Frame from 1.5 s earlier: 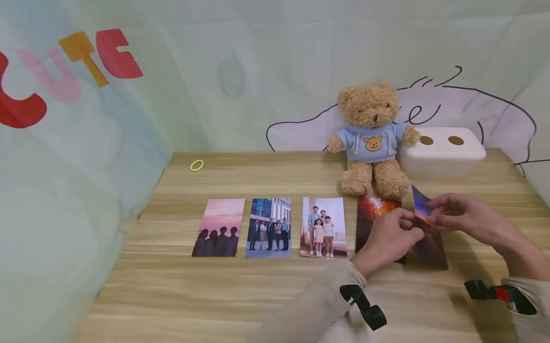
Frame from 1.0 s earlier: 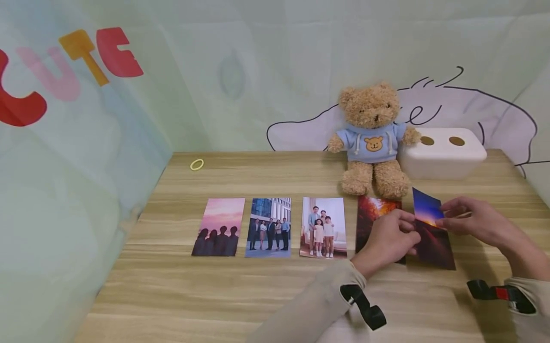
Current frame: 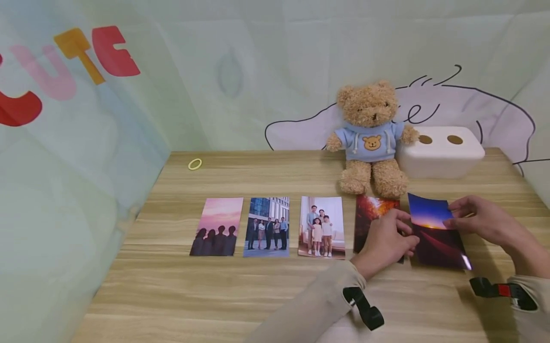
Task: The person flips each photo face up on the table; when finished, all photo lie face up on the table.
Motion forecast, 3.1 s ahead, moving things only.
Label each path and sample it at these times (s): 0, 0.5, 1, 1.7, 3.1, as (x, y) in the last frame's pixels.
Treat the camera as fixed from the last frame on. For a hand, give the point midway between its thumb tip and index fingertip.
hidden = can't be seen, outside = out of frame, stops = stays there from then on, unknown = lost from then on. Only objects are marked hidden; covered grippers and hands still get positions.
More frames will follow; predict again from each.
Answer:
left hand: (402, 228) (404, 236) (404, 238) (406, 240) (362, 236)

